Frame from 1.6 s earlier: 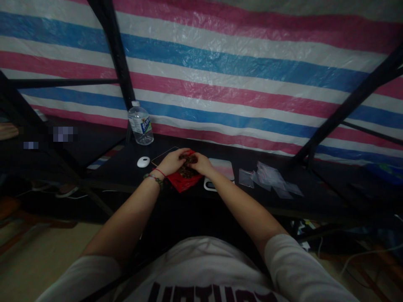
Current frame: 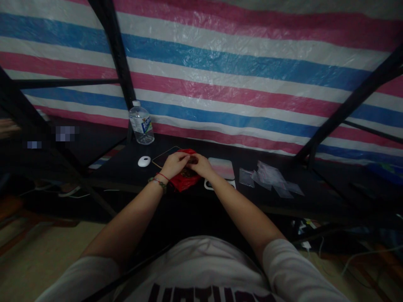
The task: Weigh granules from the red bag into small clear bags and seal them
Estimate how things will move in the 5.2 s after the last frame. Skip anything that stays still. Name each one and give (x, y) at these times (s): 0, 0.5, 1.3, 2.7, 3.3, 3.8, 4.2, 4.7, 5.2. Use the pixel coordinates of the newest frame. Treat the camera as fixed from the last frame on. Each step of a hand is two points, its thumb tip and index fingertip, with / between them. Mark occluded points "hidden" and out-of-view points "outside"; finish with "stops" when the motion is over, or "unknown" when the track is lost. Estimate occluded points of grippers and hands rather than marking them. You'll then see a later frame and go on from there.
small clear cup: (193, 160) (195, 160) (196, 159) (205, 156) (225, 164) stops
left hand: (189, 157)/(192, 158) (183, 157)/(188, 156) (185, 158)/(191, 152) (190, 164)/(195, 151) (191, 169)/(188, 167) (193, 171)/(189, 170) (191, 172)/(190, 172) (187, 169)/(191, 166) (189, 174)/(190, 169)
right hand: (186, 165)/(188, 159) (190, 165)/(191, 158) (191, 165)/(191, 158) (201, 163)/(199, 155) (223, 167)/(226, 161) (242, 175)/(241, 172) (246, 180)/(242, 176) (246, 176)/(243, 173) (241, 179)/(241, 176)

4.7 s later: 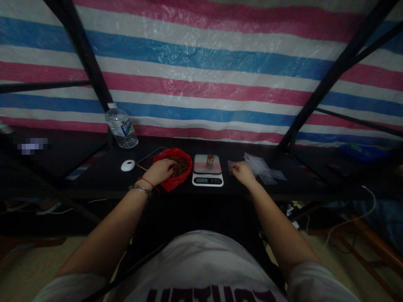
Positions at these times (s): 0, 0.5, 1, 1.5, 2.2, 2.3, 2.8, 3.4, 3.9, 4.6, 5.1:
small clear zip bag: (232, 168) (233, 166) (230, 166) (228, 169) (198, 176) (196, 180) (199, 184) (202, 184) (202, 181) (197, 190) (185, 172)
left hand: (173, 168)/(178, 165) (176, 173)/(177, 168) (172, 166)/(176, 165) (174, 165)/(178, 164) (199, 170)/(198, 179) (201, 174)/(197, 182) (205, 179)/(203, 183) (200, 186)/(200, 190) (202, 187)/(200, 192) (206, 202)/(208, 180) (194, 178)/(192, 164)
right hand: (233, 169)/(230, 167) (229, 172)/(228, 169) (227, 172)/(227, 168) (227, 172)/(228, 168) (207, 183)/(200, 181) (207, 185)/(200, 183) (201, 185)/(197, 182) (208, 184)/(209, 189) (206, 186)/(200, 188) (200, 194)/(196, 191) (210, 164)/(212, 153)

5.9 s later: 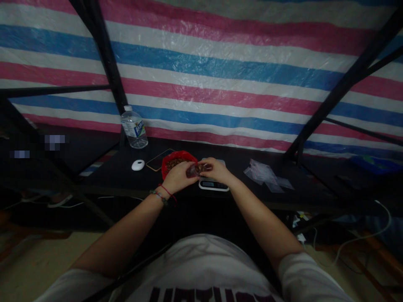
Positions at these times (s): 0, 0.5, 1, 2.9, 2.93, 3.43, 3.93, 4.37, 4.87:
small clear cup: (205, 168) (199, 163) (204, 161) (177, 168) (176, 168) (176, 169) (177, 170) (177, 171) (179, 169)
small clear zip bag: (192, 171) (192, 169) (186, 164) (148, 176) (149, 177) (152, 181) (149, 178) (163, 159) (164, 161)
left hand: (198, 178)/(197, 165) (200, 174)/(196, 163) (194, 167)/(191, 158) (159, 167)/(158, 168) (160, 169)/(159, 170) (164, 175)/(163, 178) (160, 170)/(159, 174) (167, 155)/(166, 145) (167, 154)/(163, 145)
right hand: (201, 174)/(198, 165) (200, 166)/(195, 155) (206, 167)/(200, 156) (179, 166)/(176, 168) (177, 167)/(174, 168) (167, 173)/(166, 172) (178, 167)/(177, 166) (181, 177)/(173, 169) (183, 173)/(177, 171)

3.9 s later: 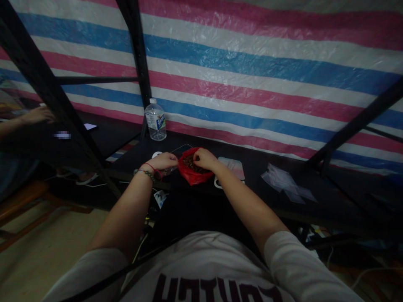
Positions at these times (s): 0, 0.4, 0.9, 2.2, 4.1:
small clear cup: (195, 166) (195, 167) (196, 164) (198, 166) (230, 166)
small clear zip bag: (168, 169) (184, 153) (183, 155) (185, 160) hidden
left hand: (179, 164)/(177, 167) (189, 149)/(188, 140) (188, 149)/(184, 139) (187, 151)/(183, 144) unknown
right hand: (195, 163)/(194, 162) (197, 173)/(190, 164) (199, 169)/(193, 166) (202, 172)/(195, 165) (234, 164)/(230, 161)

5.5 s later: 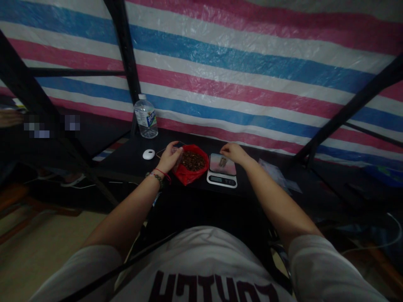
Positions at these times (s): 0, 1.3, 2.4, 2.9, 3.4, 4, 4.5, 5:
small clear zip bag: (178, 156) (182, 155) (186, 155) (197, 160) (197, 158) (180, 150) (180, 150) (184, 152)
left hand: (182, 149)/(179, 143) (190, 155)/(190, 149) (193, 155)/(192, 147) (207, 166)/(205, 149) (206, 164)/(200, 144) (184, 148)/(182, 144) (187, 151)/(185, 149) (190, 152)/(188, 149)
right hand: (221, 154)/(220, 154) (206, 164)/(207, 163) (228, 152)/(225, 153) (202, 159)/(201, 164) (206, 159)/(198, 161) (194, 167)/(189, 163) (196, 159)/(192, 159) (228, 157)/(225, 156)

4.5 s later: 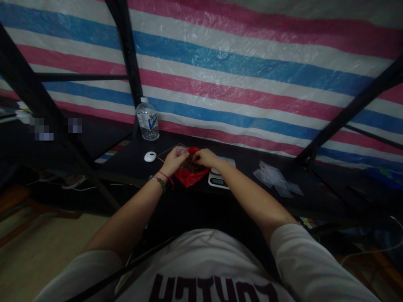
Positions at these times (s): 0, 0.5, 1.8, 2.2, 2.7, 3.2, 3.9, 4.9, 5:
small clear cup: (224, 164) (224, 164) (224, 164) (224, 164) (224, 164) (224, 164) (224, 164) (223, 173) (222, 174)
small clear zip bag: (181, 153) (185, 155) (185, 154) (184, 154) (183, 153) (182, 153) (189, 156) (212, 175) (212, 177)
left hand: (189, 153)/(187, 151) (192, 155)/(190, 152) (191, 155)/(189, 152) (190, 154)/(188, 151) (189, 154)/(187, 151) (189, 154)/(187, 151) (197, 159)/(194, 155) (219, 184)/(219, 172) (221, 185)/(220, 174)
right hand: (197, 161)/(193, 161) (229, 159)/(225, 159) (229, 156)/(228, 155) (215, 154)/(212, 154) (197, 169)/(192, 167) (198, 164)/(196, 165) (226, 152)/(224, 148) (221, 178)/(221, 168) (222, 180)/(219, 170)

